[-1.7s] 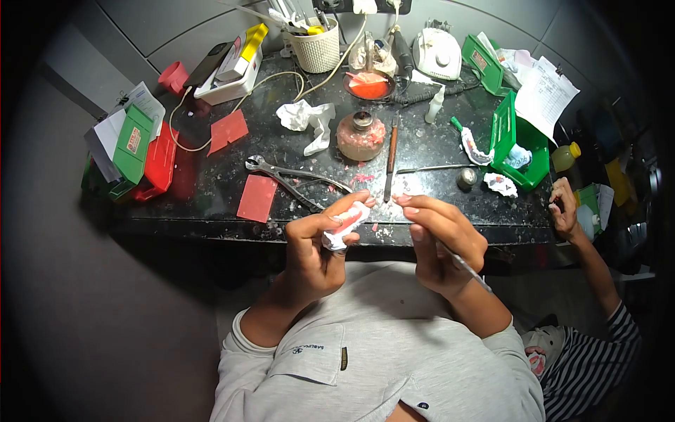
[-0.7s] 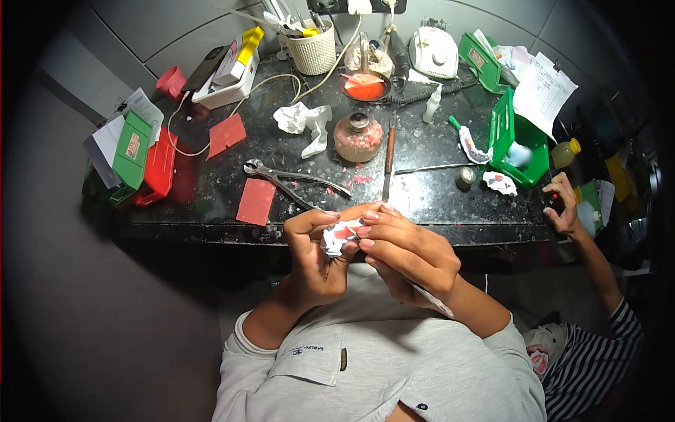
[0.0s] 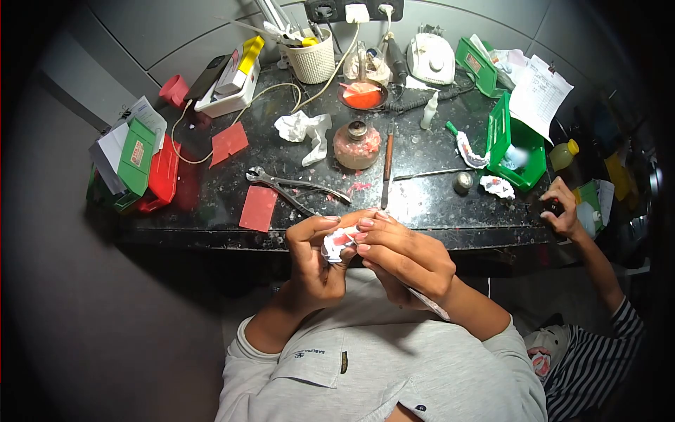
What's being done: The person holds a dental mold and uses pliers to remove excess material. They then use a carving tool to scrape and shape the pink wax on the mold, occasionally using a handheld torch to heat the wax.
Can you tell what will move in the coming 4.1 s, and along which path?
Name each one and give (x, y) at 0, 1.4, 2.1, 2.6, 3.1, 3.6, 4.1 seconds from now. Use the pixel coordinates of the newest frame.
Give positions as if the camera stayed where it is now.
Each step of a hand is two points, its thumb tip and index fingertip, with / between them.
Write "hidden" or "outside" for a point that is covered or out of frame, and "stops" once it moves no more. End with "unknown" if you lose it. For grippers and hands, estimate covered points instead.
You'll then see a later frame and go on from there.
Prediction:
metal wax carving tool: (401, 282) (407, 276) (414, 264) (412, 267) (417, 265) (410, 277) (405, 279)
left hand: (358, 246)/(334, 218) (354, 240)/(330, 204) (357, 241)/(338, 209) (356, 245)/(337, 205) (357, 242)/(340, 224) (356, 243)/(340, 223) (350, 231)/(335, 214)
right hand: (366, 257)/(364, 242) (376, 248)/(375, 235) (385, 236)/(380, 227) (372, 245)/(370, 223) (385, 240)/(381, 219) (375, 256)/(372, 231) (371, 257)/(370, 239)

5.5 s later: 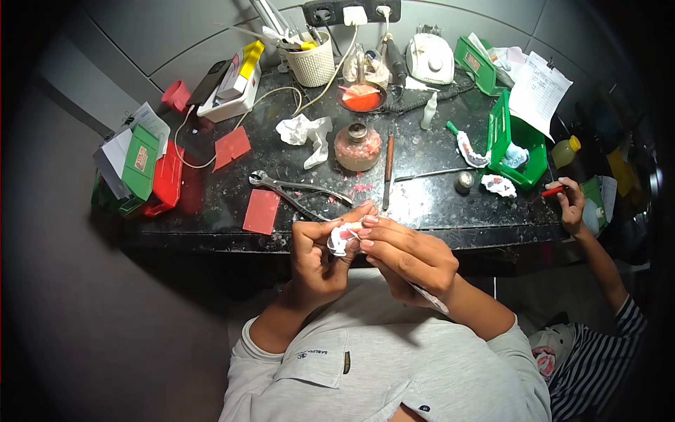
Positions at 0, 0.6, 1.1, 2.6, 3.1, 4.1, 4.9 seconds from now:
metal wax carving tool: (404, 280) (404, 277) (441, 242) (411, 258) (409, 260) (410, 263) (408, 252)
left hand: (358, 239)/(337, 224) (359, 239)/(336, 224) (341, 224)/(342, 201) (332, 227)/(359, 214) stops
right hand: (371, 253)/(369, 238) (377, 247)/(372, 234) (410, 222)/(408, 206) (369, 253)/(368, 241) (367, 254)/(365, 244) stops

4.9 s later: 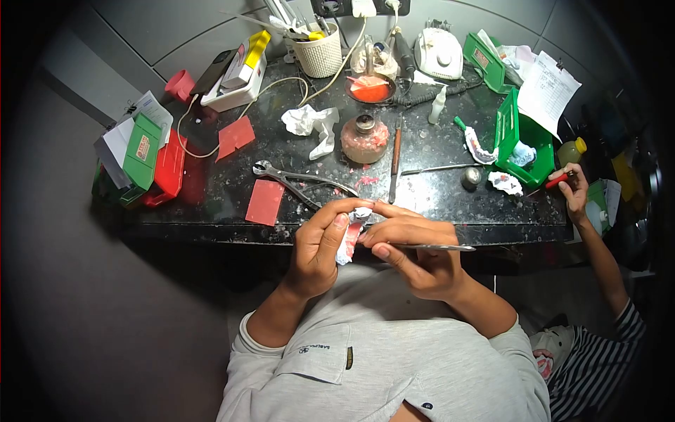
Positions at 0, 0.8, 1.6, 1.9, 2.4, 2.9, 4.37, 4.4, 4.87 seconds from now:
white dental mold with pink wax: (351, 235) (344, 229) (348, 239) (348, 237) (347, 235) (345, 234) (357, 196) (356, 195) (371, 205)
metal wax carving tool: (416, 247) (453, 214) (429, 253) (411, 259) (412, 258) (409, 260) (495, 182) (496, 180) (502, 168)
left hand: (338, 215)/(364, 203) (330, 230)/(322, 195) (338, 218)/(365, 207) (329, 210)/(363, 211) (317, 209)/(364, 210) (313, 209)/(358, 208) (356, 191)/(358, 172) (353, 188)/(355, 169) (217, 55)/(206, 52)
right hand: (377, 245)/(372, 242) (429, 227)/(425, 224) (393, 247)/(390, 235) (373, 253)/(373, 240) (370, 256)/(369, 246) (370, 261)/(369, 253) (473, 183)/(466, 178) (476, 180)/(469, 176) (487, 164)/(478, 167)

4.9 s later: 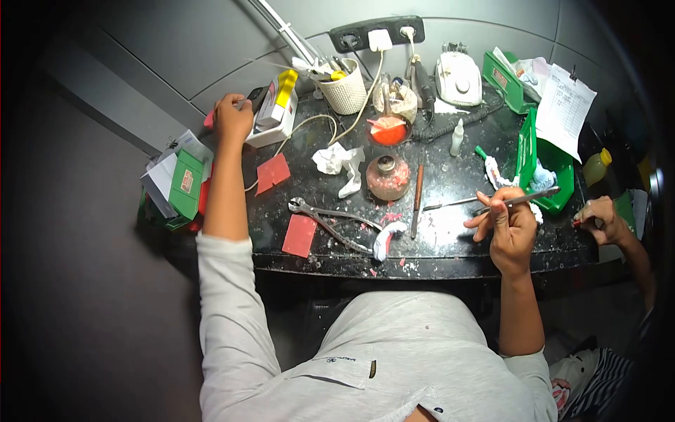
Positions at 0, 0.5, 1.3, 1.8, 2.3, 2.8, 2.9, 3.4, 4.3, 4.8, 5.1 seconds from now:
white dental mold with pink wax: (386, 238) (386, 238) (386, 238) (386, 238) (386, 238) (386, 238) (386, 238) (386, 238) (368, 228) (368, 229) (373, 232)
metal wax carving tool: (515, 202) (511, 203) (512, 199) (511, 199) (509, 199) (508, 200) (507, 200) (507, 207) (502, 214) (495, 229) (499, 222)
left hand: (248, 97)/(238, 93) (260, 103)/(246, 105) (260, 106)/(248, 108) (262, 104)/(248, 107) (262, 104)/(247, 106) (263, 102)/(247, 104) (263, 101)/(242, 102) (262, 113)/(246, 104) (363, 232)/(379, 208) (362, 232)/(363, 190) (377, 260)/(367, 192)
right hand: (498, 199)/(491, 201) (486, 202)/(483, 204) (486, 196)/(483, 201) (485, 196)/(483, 201) (483, 196)/(482, 201) (481, 197)/(482, 202) (480, 198)/(481, 203) (483, 206)/(480, 209) (477, 214)/(476, 217) (467, 220)/(475, 217) (470, 217)/(475, 213)

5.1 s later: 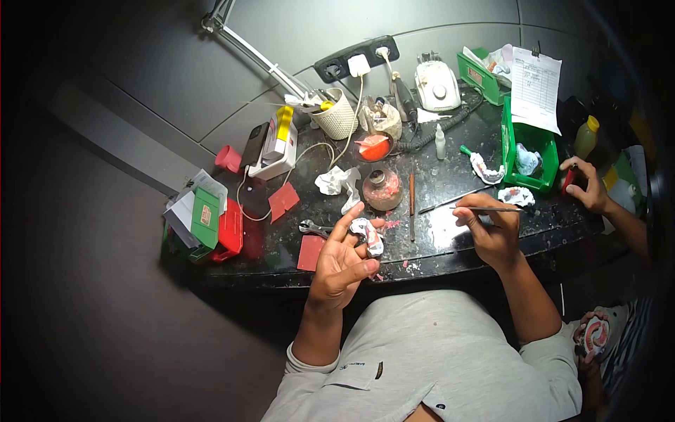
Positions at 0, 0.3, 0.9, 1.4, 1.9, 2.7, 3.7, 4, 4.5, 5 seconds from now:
white dental mold with pink wax: (368, 236) (367, 241) (372, 250) (372, 255) (370, 257) (373, 258) (374, 260) (376, 262) (373, 256) (371, 253)
metal wax carving tool: (483, 209) (481, 211) (428, 273) (421, 285) (419, 288) (423, 283) (425, 276) (426, 261) (421, 273) (420, 285)
left hand: (373, 259)/(360, 203) (377, 258)/(364, 208) (339, 224)/(394, 231) (342, 233)/(391, 232) (339, 236)/(389, 232) (344, 235)/(387, 239) (342, 228)/(392, 253) (349, 227)/(397, 262) (339, 226)/(395, 251) (338, 243)/(380, 227)
right hand: (455, 210)/(459, 205) (455, 206)/(456, 204) (398, 261)/(391, 244) (391, 267)/(385, 254) (393, 272)/(385, 257) (394, 272)/(389, 255) (393, 266)/(388, 252) (395, 255)/(389, 237) (392, 263)/(385, 246) (389, 274)/(386, 256)

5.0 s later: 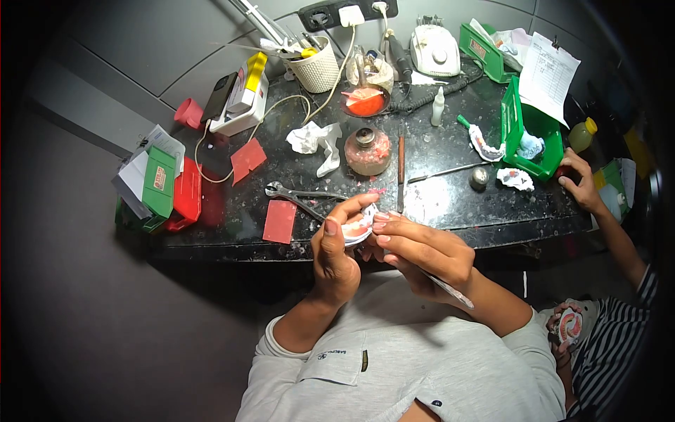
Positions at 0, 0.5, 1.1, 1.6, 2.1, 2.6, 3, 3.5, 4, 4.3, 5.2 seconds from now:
white dental mold with pink wax: (359, 228) (360, 231) (373, 228) (374, 229) (373, 222) (363, 213) (367, 222) (369, 226) (369, 251) stops
metal wax carving tool: (424, 272) (427, 273) (437, 267) (440, 259) (443, 250) (456, 237) (448, 247) (455, 249) (440, 267) stops
left hand: (321, 216)/(369, 196) (320, 213)/(378, 206) (329, 211)/(386, 185) (332, 214)/(386, 185) (323, 206)/(389, 186) (330, 202)/(386, 214) (347, 219)/(381, 231) (347, 213)/(379, 244) (365, 218)/(371, 260) (372, 221)/(376, 261) (374, 223)/(374, 261)
right hand: (385, 257)/(384, 235) (390, 252)/(387, 236) (400, 241)/(402, 226) unknown

